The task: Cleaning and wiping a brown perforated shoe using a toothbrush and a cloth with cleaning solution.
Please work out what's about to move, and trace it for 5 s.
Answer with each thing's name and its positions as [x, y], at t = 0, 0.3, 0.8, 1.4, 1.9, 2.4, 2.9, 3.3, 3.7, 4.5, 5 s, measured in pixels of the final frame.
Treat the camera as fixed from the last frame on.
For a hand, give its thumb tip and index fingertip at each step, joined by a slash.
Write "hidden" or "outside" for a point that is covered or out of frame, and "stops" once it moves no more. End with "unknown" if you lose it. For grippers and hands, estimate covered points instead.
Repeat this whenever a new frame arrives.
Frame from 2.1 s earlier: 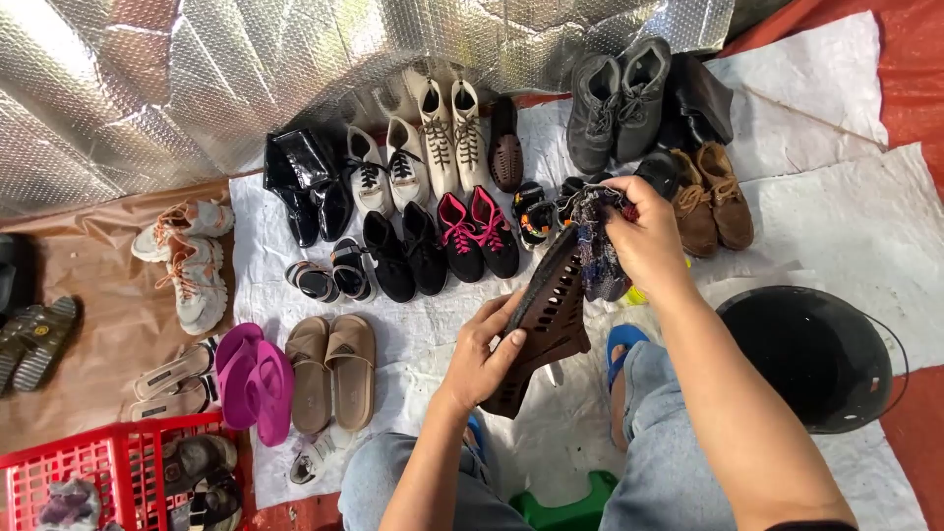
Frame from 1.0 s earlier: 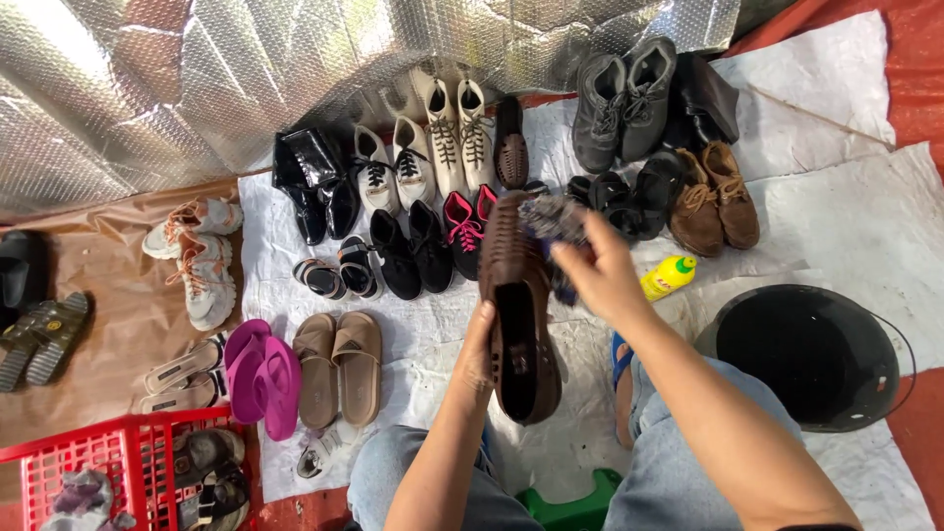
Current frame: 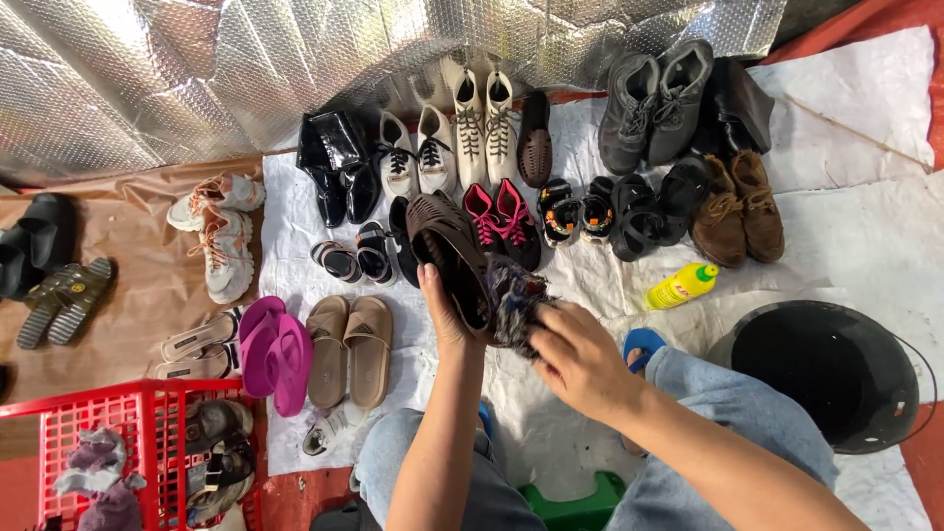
brown perforated shoe: [451, 263] [465, 269] [493, 279] [523, 317] [566, 327] [576, 324] [568, 316] [546, 298] [498, 273] [484, 253] [550, 281]
dark patterned cloth: [513, 302] [493, 323] [533, 263] [577, 219] [623, 202] [602, 207] [627, 237] [600, 240] [543, 272] [552, 291] [565, 241]
left hand: [425, 249]/[417, 248] [469, 231]/[441, 239] [473, 264]/[471, 248] [515, 306]/[522, 281] [562, 363]/[544, 268] [569, 360]/[559, 290] [568, 356]/[530, 273] [556, 324]/[495, 258] [488, 277]/[432, 261] [438, 259]/[463, 235] [527, 280]/[519, 251]
right hand: [531, 348]/[526, 342] [508, 349]/[503, 355] [526, 270]/[533, 269] [571, 224]/[579, 221] [618, 219]/[625, 216] [601, 229]/[611, 213] [633, 210]/[630, 202] [593, 242]/[590, 240] [549, 293]/[553, 298] [552, 301]/[563, 310] [571, 260]/[572, 237]

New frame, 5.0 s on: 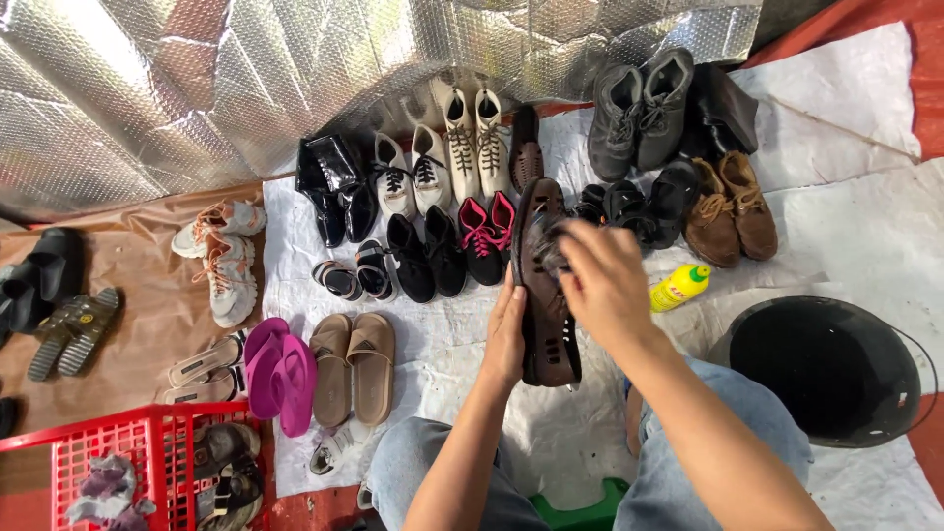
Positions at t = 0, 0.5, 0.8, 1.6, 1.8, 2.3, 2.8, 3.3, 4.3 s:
brown perforated shoe: [543, 288] [477, 268] [469, 276] [484, 283] [498, 286] [512, 291] [533, 302] [559, 321] [557, 329]
dark patterned cloth: [553, 248] [499, 341] [508, 356] [508, 310] [544, 264] [521, 280] [615, 242] [590, 238] [580, 251]
left hand: [520, 288]/[511, 259] [458, 262]/[441, 234] [432, 270]/[452, 250] [453, 278]/[488, 265] [459, 272]/[499, 259] [483, 239]/[512, 268] [499, 287]/[550, 300] [558, 322]/[544, 281] [543, 316]/[542, 286]
right hand: [561, 266]/[560, 243] [517, 354]/[509, 356] [536, 365]/[516, 365] [515, 322]/[513, 313] [550, 268]/[555, 260] [530, 292]/[531, 278] [615, 228]/[629, 222] [592, 265]/[593, 250] [587, 281]/[579, 265]

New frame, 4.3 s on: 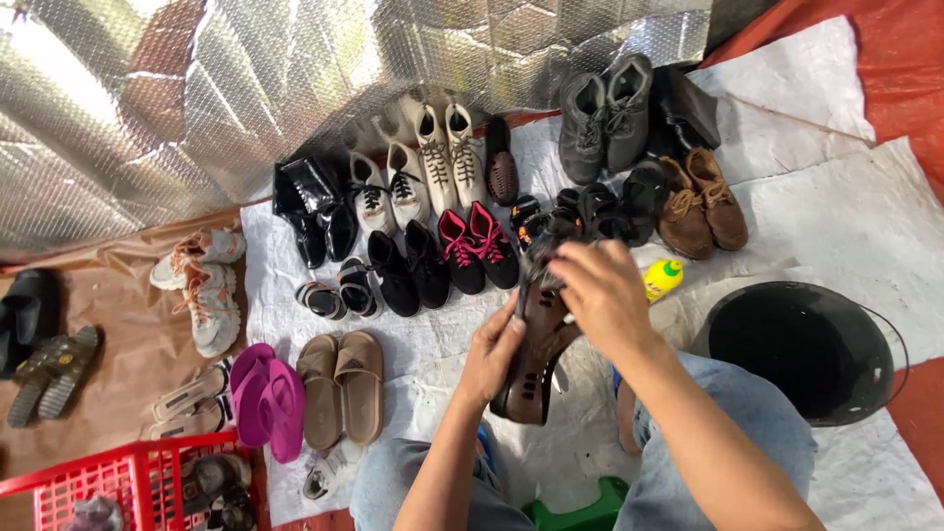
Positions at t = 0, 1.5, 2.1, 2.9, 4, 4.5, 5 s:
brown perforated shoe: [537, 332] [432, 309] [428, 311] [426, 312] [423, 306] [427, 305] [442, 305]
dark patterned cloth: [552, 254] [584, 338] [586, 348] stops
white and lilac toothbrush: [550, 363] [550, 363] [544, 350] hidden hidden [780, 356] [622, 249]
left hand: [521, 320]/[520, 290] [386, 314]/[414, 301] [385, 308]/[413, 296] [382, 313]/[414, 304] [382, 306]/[404, 286] [387, 306]/[412, 286] [398, 303]/[422, 287]
right hand: [562, 283]/[552, 267] [586, 341]/[599, 325] [549, 362]/[560, 357] [536, 370]/[540, 370] [780, 393]/[777, 392] [796, 379]/[782, 364] [671, 296]/[653, 266]

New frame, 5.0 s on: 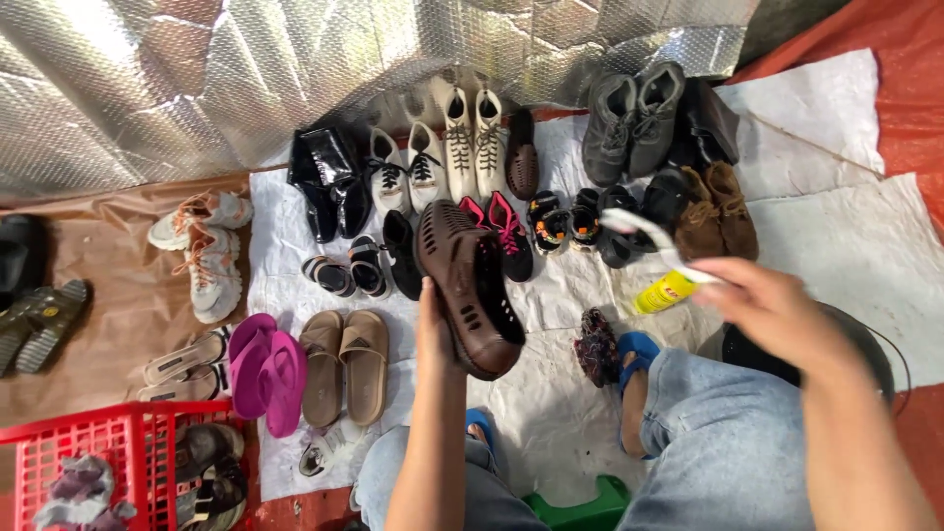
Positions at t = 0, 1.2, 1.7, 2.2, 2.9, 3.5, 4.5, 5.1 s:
brown perforated shoe: [469, 289] [528, 296] [535, 304] [532, 300] [483, 291] [483, 291] [467, 290] [461, 291]
white and lilac toothbrush: [664, 248] [575, 223] [560, 237] [567, 229] [520, 337] [508, 300] [506, 324] [513, 344]
left hand: [427, 282]/[449, 268] [513, 279]/[506, 263] [522, 304]/[512, 272] [511, 294]/[502, 265] [442, 276]/[465, 275] [444, 282]/[470, 278] [428, 287]/[449, 291] [422, 290]/[448, 285]
right hand: [706, 299]/[688, 268] [619, 246]/[598, 233] [614, 263]/[589, 249] [616, 263]/[593, 244] [579, 330]/[553, 324] [565, 314]/[538, 299] [567, 327]/[541, 320] [569, 334]/[548, 328]

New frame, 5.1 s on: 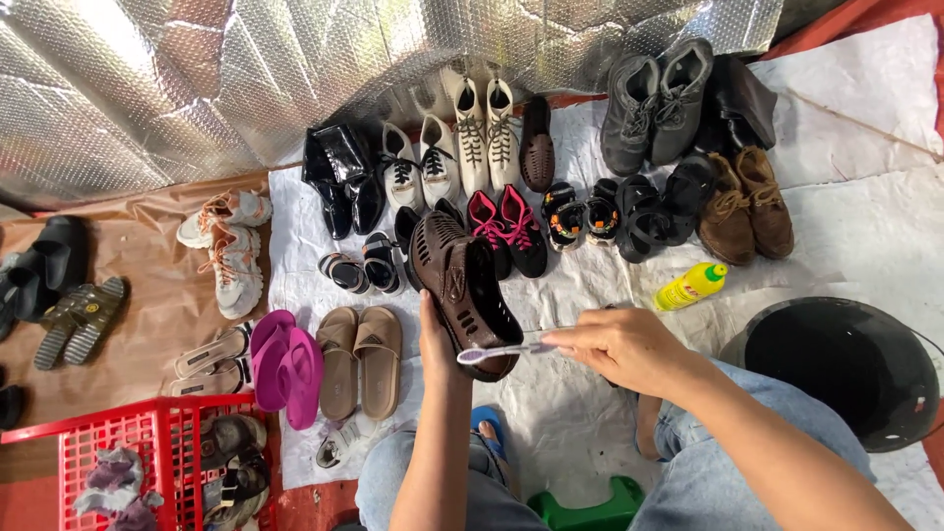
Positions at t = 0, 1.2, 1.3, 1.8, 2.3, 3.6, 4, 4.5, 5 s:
brown perforated shoe: [463, 294] [462, 291] [468, 293] [510, 297] [467, 293] [462, 293] [489, 304] [505, 315] [461, 297]
white and lilac toothbrush: [510, 351] [549, 279] [542, 290] [555, 263] [547, 323] [563, 256] [546, 268] [552, 218] [508, 284]
left hand: [422, 293]/[451, 286] [421, 286]/[460, 273] [423, 293]/[454, 279] [477, 291]/[470, 274] [426, 302]/[418, 291] [420, 293]/[450, 274] [448, 312]/[509, 310] [460, 310]/[527, 315] [416, 291]/[485, 284]
right hand: [566, 343]/[545, 337] [603, 301]/[587, 289] [595, 302]/[579, 289] [594, 284]/[579, 272] [582, 326]/[568, 324] [607, 290]/[587, 291] [596, 288]/[578, 273] [578, 265]/[571, 239] [552, 322]/[536, 300]

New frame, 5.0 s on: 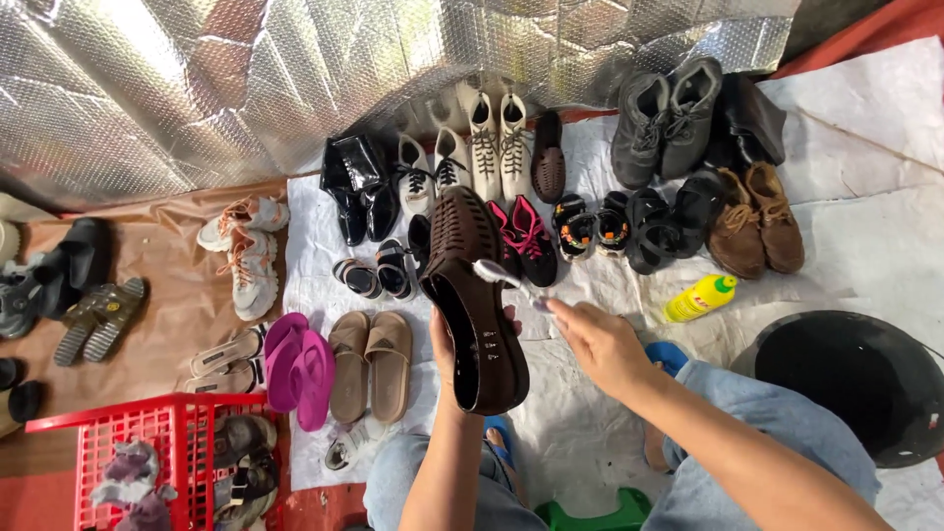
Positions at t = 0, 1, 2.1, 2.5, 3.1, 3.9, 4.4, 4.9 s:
brown perforated shoe: [475, 299] [487, 297] [475, 295] [518, 307] [516, 321] [523, 329] [511, 318] [475, 301]
white and lilac toothbrush: [521, 288] [530, 312] [526, 334] [564, 263] [584, 240] [579, 243] [590, 236] [526, 332]
left hand: [431, 293]/[498, 287] [454, 297]/[492, 281] [446, 295]/[478, 277] [491, 314]/[530, 310] [487, 321]/[528, 326] [488, 325]/[518, 325] [481, 327]/[523, 338] [448, 304]/[492, 296]
right hand: [563, 325]/[548, 303] [581, 332]/[561, 315] [577, 358]/[552, 338] [600, 307]/[583, 283] [602, 284]/[596, 260] [617, 289]/[602, 255] [614, 287]/[609, 256] [572, 350]/[547, 332]

